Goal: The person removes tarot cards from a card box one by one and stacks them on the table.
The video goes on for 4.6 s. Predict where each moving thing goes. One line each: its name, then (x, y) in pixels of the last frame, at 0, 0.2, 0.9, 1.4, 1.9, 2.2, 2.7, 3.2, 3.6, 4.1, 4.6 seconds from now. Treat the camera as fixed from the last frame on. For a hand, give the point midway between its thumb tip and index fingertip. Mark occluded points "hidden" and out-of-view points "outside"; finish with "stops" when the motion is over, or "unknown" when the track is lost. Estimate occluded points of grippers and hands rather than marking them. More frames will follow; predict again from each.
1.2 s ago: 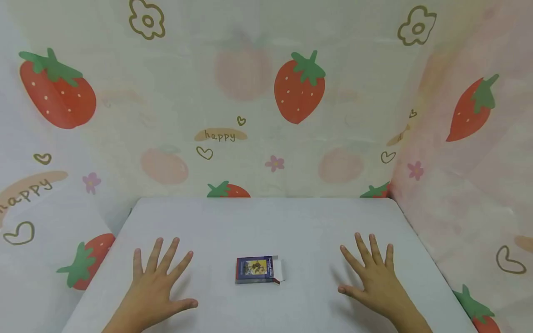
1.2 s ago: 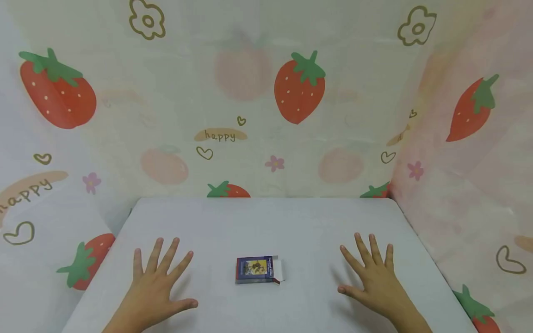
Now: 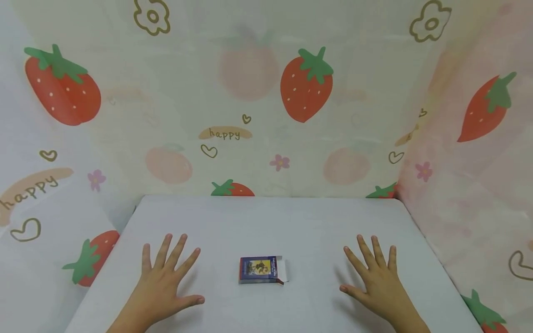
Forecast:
left hand: (204, 266) (206, 265) (221, 255) (233, 252) (244, 250) (251, 250) (256, 252) (258, 259) (258, 259) (257, 261) (254, 265)

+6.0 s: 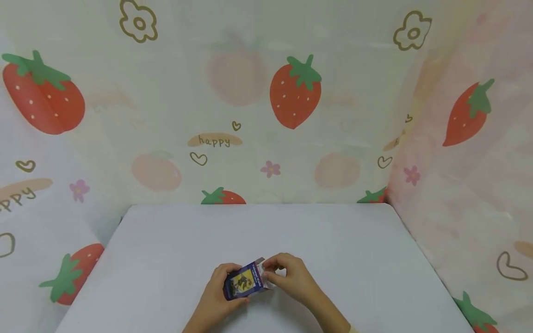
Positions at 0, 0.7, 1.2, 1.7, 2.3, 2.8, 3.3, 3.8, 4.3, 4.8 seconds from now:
blue tarot card box: (244, 282) (248, 279) (254, 268) (251, 269) (248, 267) (246, 264) stops
pale tarot card with red-robed figure: hidden hidden hidden (272, 259) (272, 257) (271, 252) (271, 248) (276, 242) (283, 235) (289, 227)
left hand: (245, 275) (248, 272) (253, 261) (249, 261) (246, 262) (244, 260) stops
right hand: (260, 263) (262, 263) (270, 256) (272, 252) (278, 244) (280, 237) (282, 232) (286, 224) (291, 215) (293, 206)

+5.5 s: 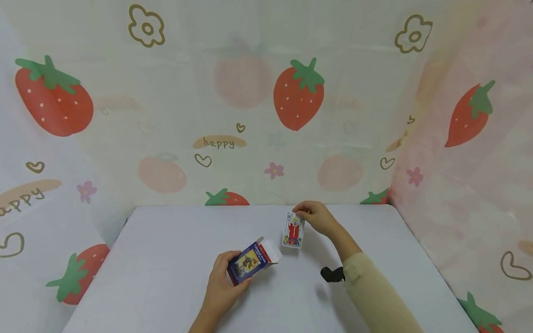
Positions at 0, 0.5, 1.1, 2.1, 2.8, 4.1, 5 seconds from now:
pale tarot card with red-robed figure: (293, 230) (295, 236) (293, 238) stops
right hand: (291, 209) (289, 214) (288, 218) (287, 223) (287, 222) (281, 232) (271, 244)

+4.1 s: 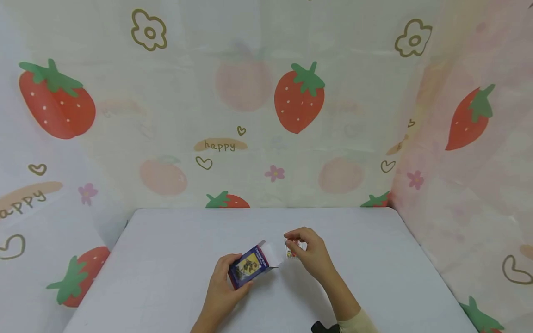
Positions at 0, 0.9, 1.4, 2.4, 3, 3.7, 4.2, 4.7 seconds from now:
right hand: (282, 234) (272, 246) (270, 253) (269, 258) (270, 256) (274, 252) (278, 247) (283, 242)

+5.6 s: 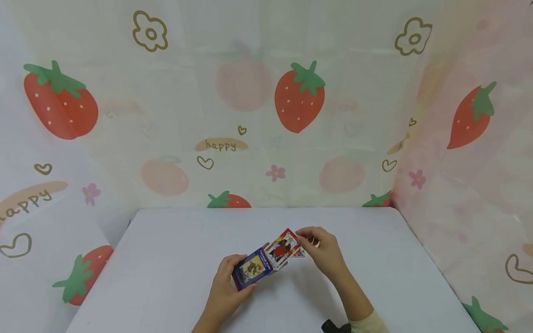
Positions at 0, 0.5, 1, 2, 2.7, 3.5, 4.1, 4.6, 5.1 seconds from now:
red-topped tarot card with seated figure: (282, 248) (284, 243) (289, 236) (295, 230) (295, 233) (294, 239) stops
right hand: (292, 231) (293, 225) (295, 216) (297, 208) (294, 211) (292, 218) (291, 220) stops

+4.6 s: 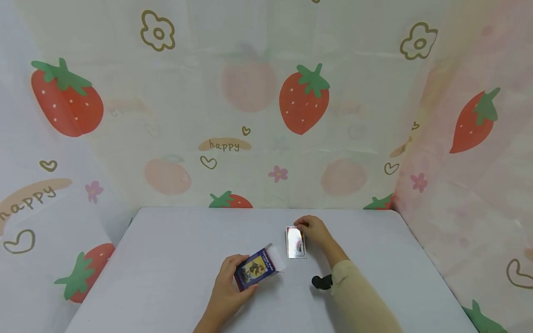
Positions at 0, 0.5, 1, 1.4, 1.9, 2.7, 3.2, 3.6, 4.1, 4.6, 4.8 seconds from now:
right hand: (292, 222) (292, 223) (291, 225) (291, 226) (292, 224) (291, 221) (287, 227) (284, 233) (282, 238) (275, 244) (273, 247)

